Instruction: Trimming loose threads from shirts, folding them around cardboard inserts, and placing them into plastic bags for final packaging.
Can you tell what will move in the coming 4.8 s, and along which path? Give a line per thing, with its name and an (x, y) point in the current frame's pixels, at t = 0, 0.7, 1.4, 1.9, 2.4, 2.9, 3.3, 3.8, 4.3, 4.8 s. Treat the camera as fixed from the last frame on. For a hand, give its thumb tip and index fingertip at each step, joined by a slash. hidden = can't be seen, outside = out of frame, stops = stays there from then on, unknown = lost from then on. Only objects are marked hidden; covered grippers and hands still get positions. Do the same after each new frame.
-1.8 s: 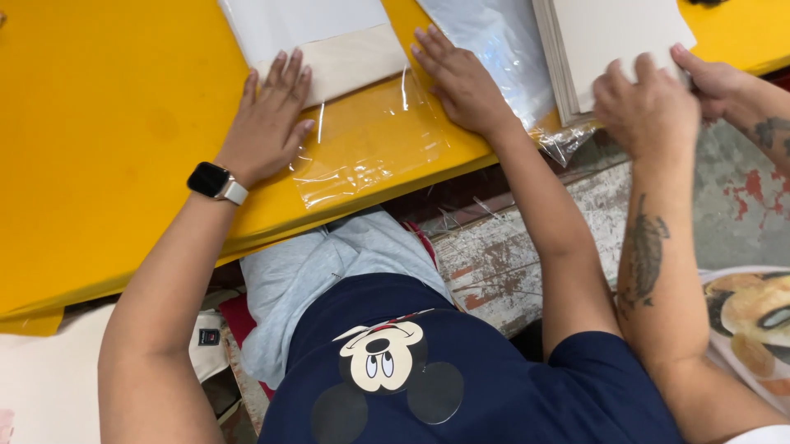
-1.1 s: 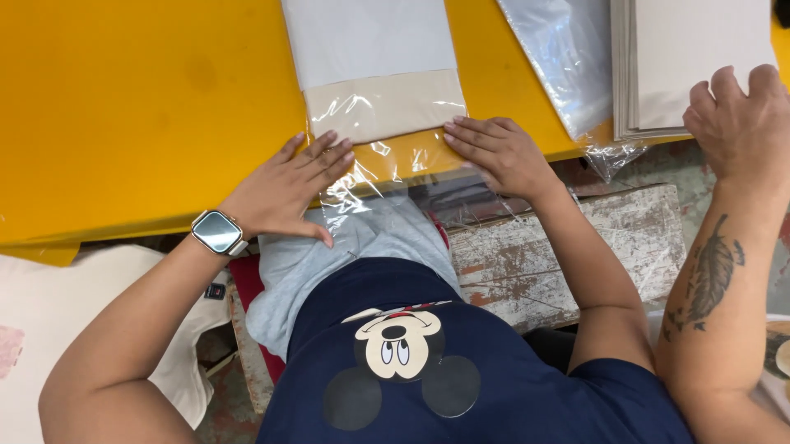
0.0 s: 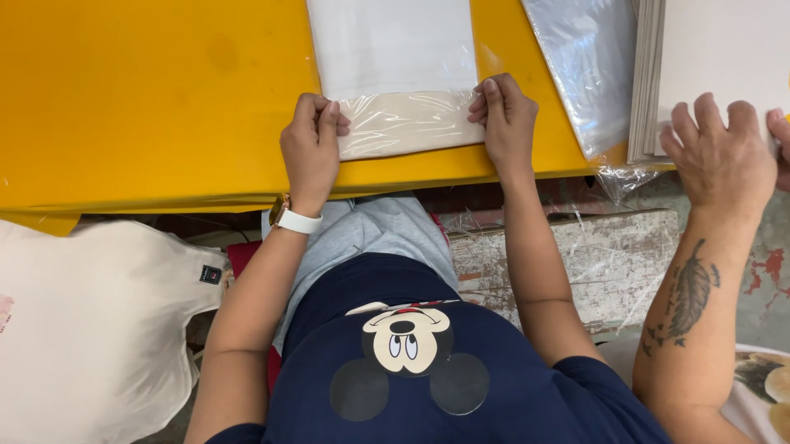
folded cream shirt in clear plastic bag: (397, 72) (396, 66) (393, 56) (391, 70) (391, 54) (373, 60) (373, 66) (380, 71) (370, 60) (367, 55)
left hand: (331, 103)/(332, 116) (330, 93)/(322, 100) (317, 93)/(315, 98) (320, 79)/(289, 76) (387, 77)/(372, 18) (376, 102)/(354, 14) (384, 101)/outside (386, 102)/(370, 6) (359, 17)/outside (375, 7)/outside
right hand: (491, 80)/(479, 97) (476, 72)/(478, 93) (472, 68)/(475, 89) (473, 66)/(476, 89) (470, 67)/(472, 91) (438, 147)/(445, 107) (373, 38)/outside (378, 48)/outside outside (391, 19)/outside

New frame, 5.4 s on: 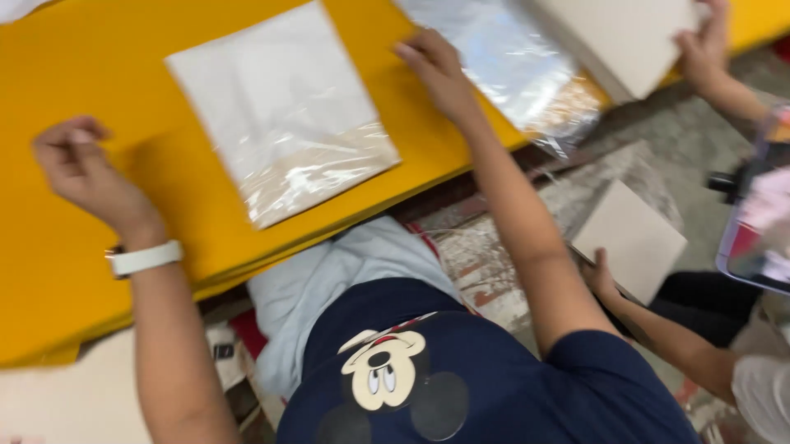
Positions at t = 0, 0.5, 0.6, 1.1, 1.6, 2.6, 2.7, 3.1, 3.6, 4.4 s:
left hand: (76, 128)/(86, 125) (294, 182)/(264, 144) (297, 178)/(264, 141) (297, 179)/(263, 141) (299, 179)/(261, 144) (240, 114)/(187, 75) (265, 98)/(226, 57) (267, 105)/(237, 65) (188, 78)/(174, 93) (240, 131)/(212, 93)
right hand: (397, 48)/(392, 43) (359, 132)/(370, 142) (365, 117)/(378, 135) (368, 104)/(381, 126) (370, 98)/(392, 117) (305, 101)/(299, 47) (266, 107)/(249, 57) (267, 107)/(246, 67) (317, 44)/(338, 50) (310, 95)/(291, 51)

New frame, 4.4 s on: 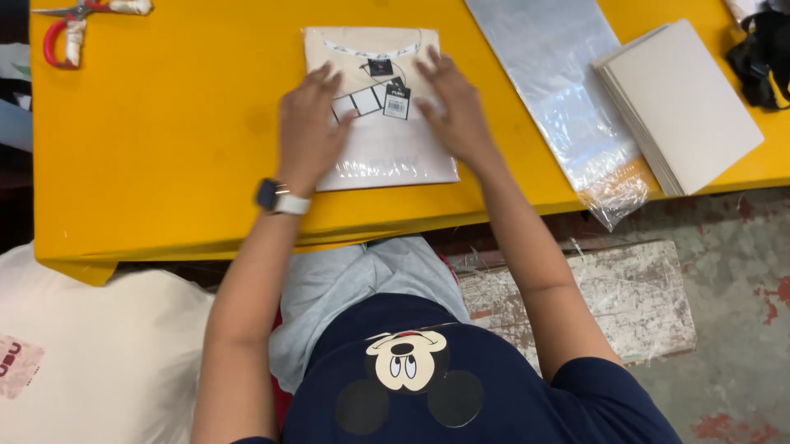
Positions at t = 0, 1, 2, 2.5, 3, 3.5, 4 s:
cream FUBU t-shirt: (86, 364) (86, 364) (86, 364) (86, 364) (86, 364) outside outside
left hand: (347, 115)/(338, 78) (299, 87)/(296, 64) (297, 109)/(298, 86) outside outside outside outside
right hand: (419, 102)/(417, 63) (429, 136)/(453, 103) (430, 151)/(420, 137) (233, 347)/(224, 345) (209, 403)/(198, 403) (203, 401)/(195, 399) (209, 404)/(203, 399)

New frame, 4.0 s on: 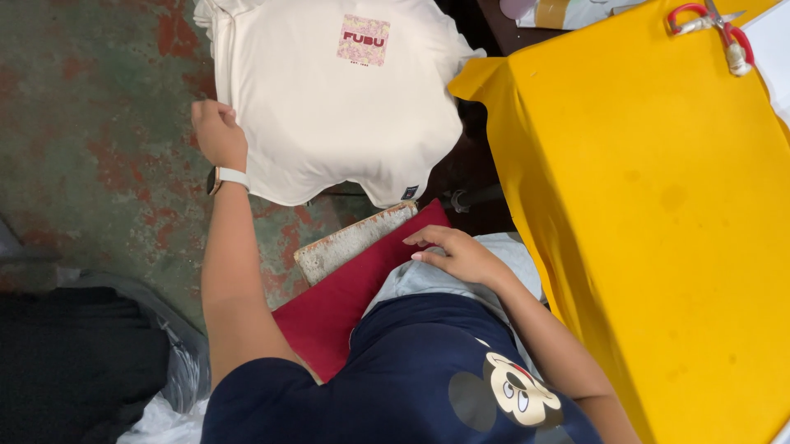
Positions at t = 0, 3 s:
cream FUBU t-shirt: (339, 96) (707, 68)
left hand: (229, 111)/(226, 115) (596, 47)/(580, 29)
right hand: (413, 257)/(406, 244) outside

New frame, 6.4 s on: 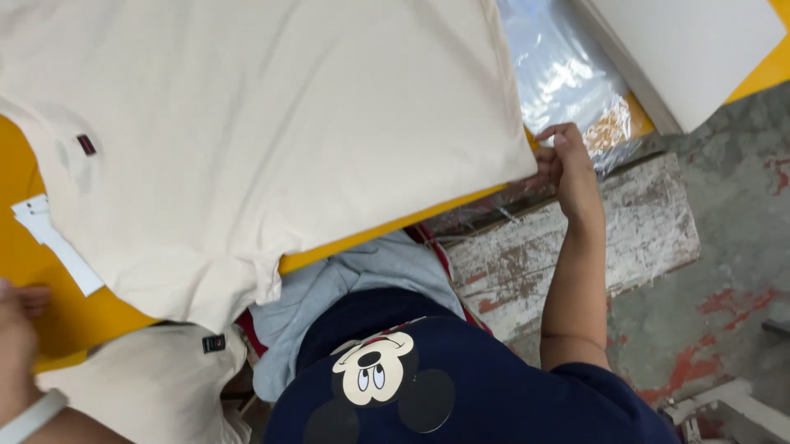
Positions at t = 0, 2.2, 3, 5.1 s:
cream FUBU t-shirt: (284, 123) (309, 98) (278, 105) (245, 138)
left hand: (10, 286)/(54, 297) outside outside unknown
right hand: (559, 135)/(542, 140) (28, 131)/(18, 133) outside (23, 64)/(17, 73)

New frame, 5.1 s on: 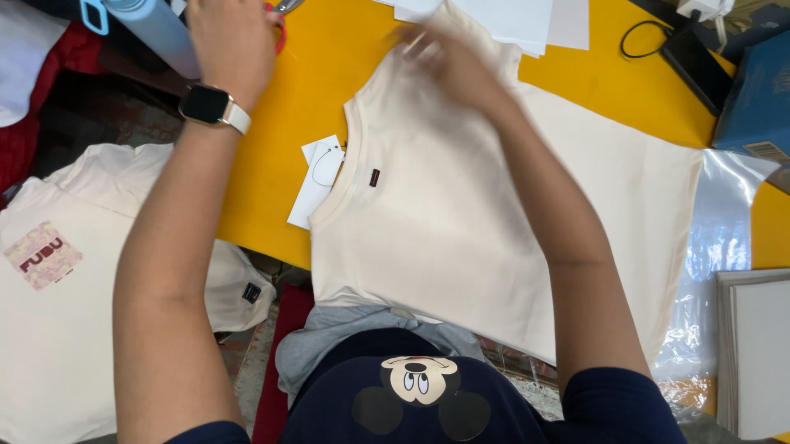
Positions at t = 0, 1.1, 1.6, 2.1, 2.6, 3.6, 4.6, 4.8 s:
cream FUBU t-shirt: (494, 216) (489, 200) (486, 222) (495, 225) (496, 272) (509, 241) (497, 226) (497, 226)
right hand: (422, 71)/(405, 68) (476, 8)/(492, 6) (410, 93)/(404, 82) (377, 158)/(370, 152) (360, 226)/(364, 233) (290, 300)/(297, 298) (503, 390)/(499, 376) (704, 353)/(730, 353)

